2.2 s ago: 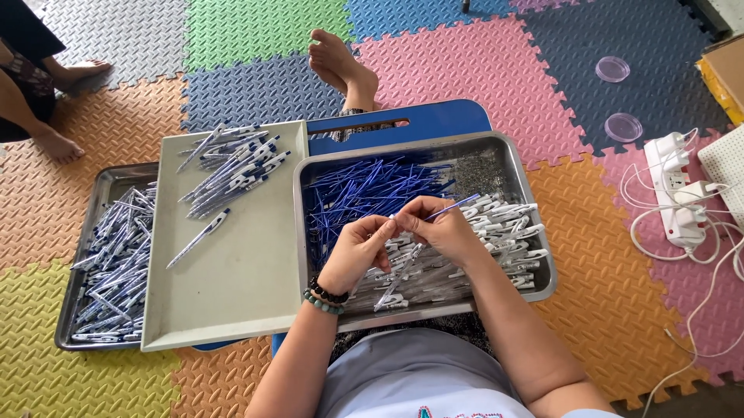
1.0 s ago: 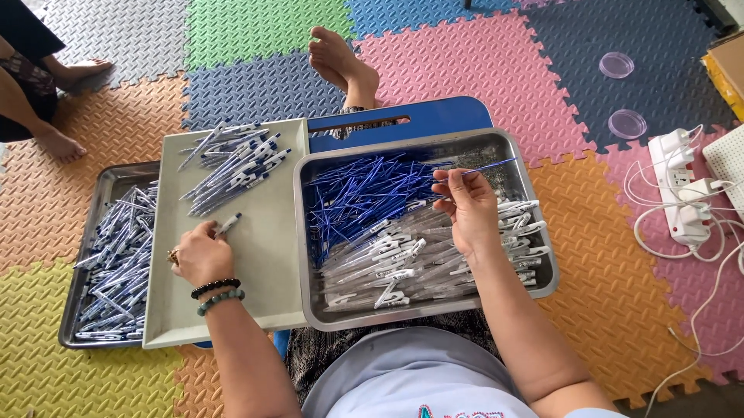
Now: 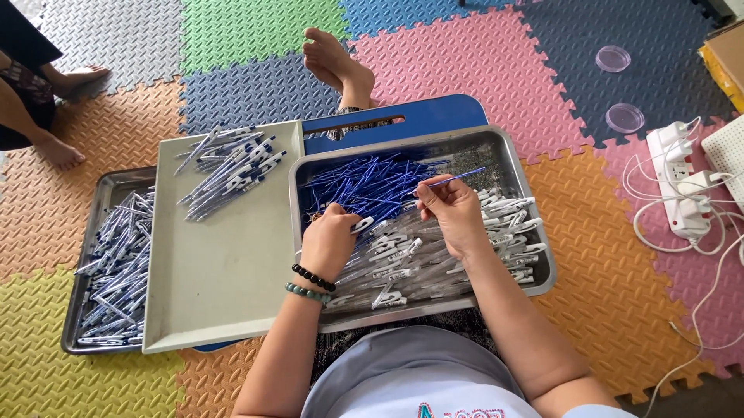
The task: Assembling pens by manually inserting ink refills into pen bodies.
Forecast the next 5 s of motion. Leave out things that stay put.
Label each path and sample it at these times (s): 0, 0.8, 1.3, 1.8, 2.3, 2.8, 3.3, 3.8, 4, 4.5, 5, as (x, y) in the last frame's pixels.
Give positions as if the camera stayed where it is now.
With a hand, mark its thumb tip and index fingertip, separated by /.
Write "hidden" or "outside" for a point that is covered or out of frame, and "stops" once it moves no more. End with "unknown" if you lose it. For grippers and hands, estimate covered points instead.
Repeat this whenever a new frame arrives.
blue ink refill: (451, 179) (428, 192) (468, 185) (404, 225) (438, 198) (434, 206) (432, 209) (433, 209) (435, 209) (455, 192) (463, 191)
clear pen with white clip: (339, 235) (362, 234) (376, 319) (390, 406) (369, 213) (389, 218) (390, 219) (392, 220) (392, 221) (400, 234) (399, 241)
left hand: (353, 236)/(359, 224) (383, 231)/(381, 210) unknown
right hand: (418, 189)/(422, 187) (396, 213)/(406, 209) (433, 176)/(445, 178) (388, 227)/(391, 225) (404, 201)/(409, 196) (403, 209)/(411, 205) (392, 211)/(401, 208) (394, 211)/(404, 210) (394, 211)/(404, 208) (418, 188)/(417, 195) (433, 181)/(423, 182)

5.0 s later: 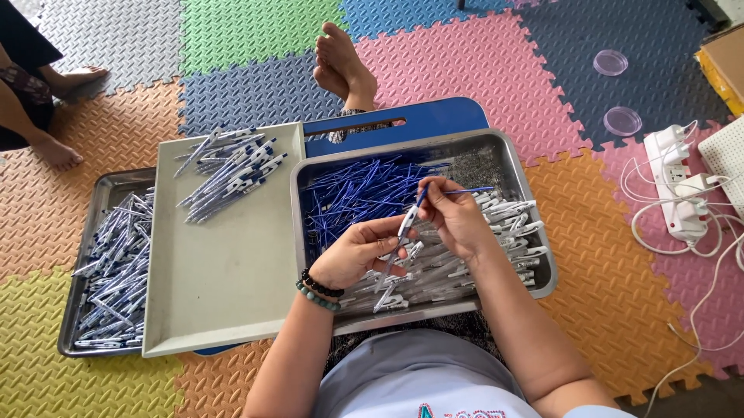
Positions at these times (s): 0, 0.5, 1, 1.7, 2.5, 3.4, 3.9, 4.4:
blue ink refill: (462, 192) (492, 189) (448, 201) (458, 198) (457, 201) (474, 190) (465, 178) (448, 193)
clear pen with white clip: (399, 242) (385, 260) (379, 260) (351, 254) (363, 249) hidden hidden hidden
blue ink refill with plunger: (421, 197) (438, 191) (407, 199) (412, 204) hidden hidden hidden hidden
clear pen with white clip: hidden hidden hidden hidden hidden hidden (230, 197) (367, 209)
left hand: (396, 240)/(407, 215) (385, 251)/(404, 210) (376, 250)/(396, 204) (366, 236)/(387, 220) (356, 210)/(385, 210) (277, 187)/(287, 169) (242, 200)/(237, 189) (364, 199)/(364, 181)
right hand: (432, 182)/(422, 182) (472, 165)/(461, 165) (419, 185)/(400, 189) (430, 180)/(420, 184) (431, 178)/(416, 179) (454, 178)/(461, 168) (440, 181)/(438, 187) (413, 197)/(415, 193)

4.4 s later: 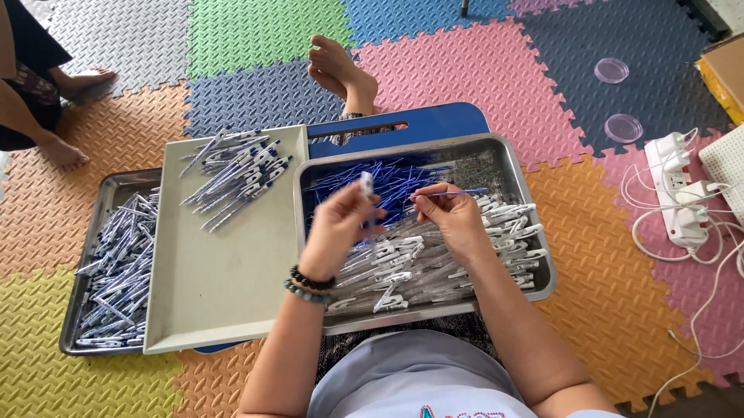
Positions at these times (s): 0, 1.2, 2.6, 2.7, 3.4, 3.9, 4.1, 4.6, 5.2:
blue ink refill: (450, 193) (433, 215) (472, 204) (479, 203) (448, 210) (444, 216) (447, 212) (469, 200) (497, 202)
clear pen with white clip: (370, 209) (395, 218) (390, 245) (390, 243) (377, 249) (365, 234) (358, 234) (336, 228) (362, 236)
left hand: (366, 199)/(367, 180) (396, 225)/(388, 193) (393, 246)/(404, 212) (391, 245)/(403, 211) (384, 225)/(398, 210) (376, 216)/(389, 214) (372, 215)/(384, 214) (353, 197)/(365, 204) (376, 205)/(382, 214)
right hand: (415, 197)/(418, 193) (397, 217)/(406, 214) (436, 181)/(426, 186) (443, 178)/(434, 180) (407, 199)/(392, 203) (402, 215)/(394, 218) (406, 209)/(400, 212) (443, 178)/(435, 182) (466, 171)/(457, 173)

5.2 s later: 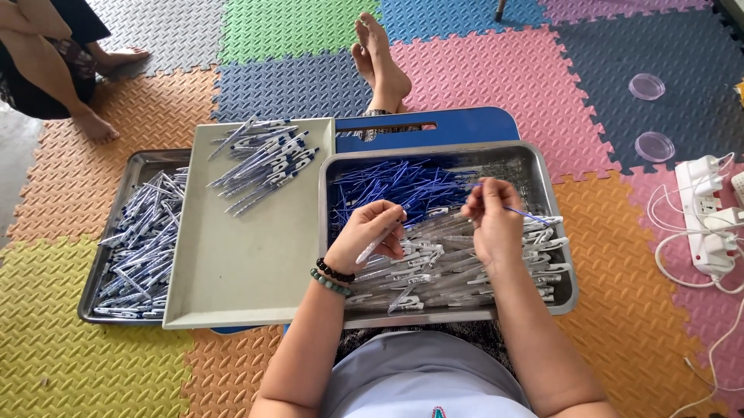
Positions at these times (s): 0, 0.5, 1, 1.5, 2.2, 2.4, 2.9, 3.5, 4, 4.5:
blue ink refill: (521, 212) (467, 224) (544, 223) (505, 212) (484, 193) (488, 183) (461, 196) (455, 202) stops
clear pen with white clip: (381, 237) (389, 248) (407, 245) hidden hidden hidden hidden hidden hidden hidden
clear pen with white clip: hidden hidden hidden (265, 191) (337, 193) (415, 225) stops
left hand: (398, 207)/(403, 217) (413, 214)/(415, 229) (422, 252)/(424, 234) (286, 190)/(282, 180) (342, 173)/(333, 156) (414, 208)/(416, 185) (422, 230)/(412, 188) stops
right hand: (491, 179)/(482, 181) (420, 218)/(418, 214) (528, 179)/(530, 171) (479, 189)/(497, 173) (457, 193)/(457, 187) (458, 191)/(461, 187) (432, 207)/(440, 202) (427, 211)/(435, 209) stops

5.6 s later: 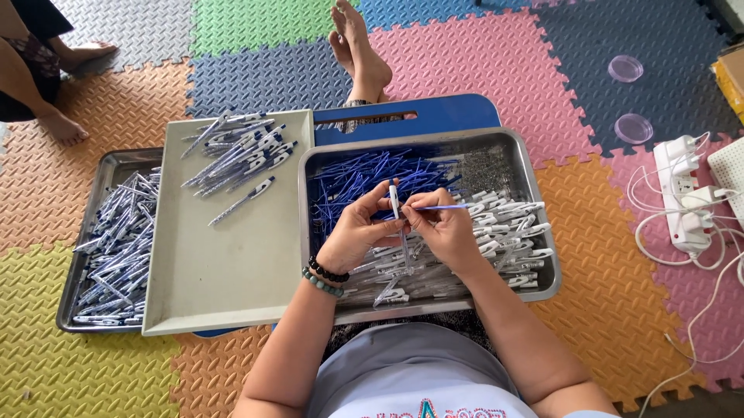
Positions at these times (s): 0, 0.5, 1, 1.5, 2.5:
blue ink refill: (439, 207) (437, 211) (458, 189) (461, 188) (464, 186)
clear pen with white clip: (399, 221) (400, 220) (402, 237) stops
left hand: (403, 222)/(392, 179) (404, 221)/(391, 178) (406, 236)/(410, 207) stops
right hand: (405, 209)/(415, 208) (402, 210)/(412, 207) (418, 191)/(419, 196) (422, 186)/(420, 192) (420, 187)/(431, 200)

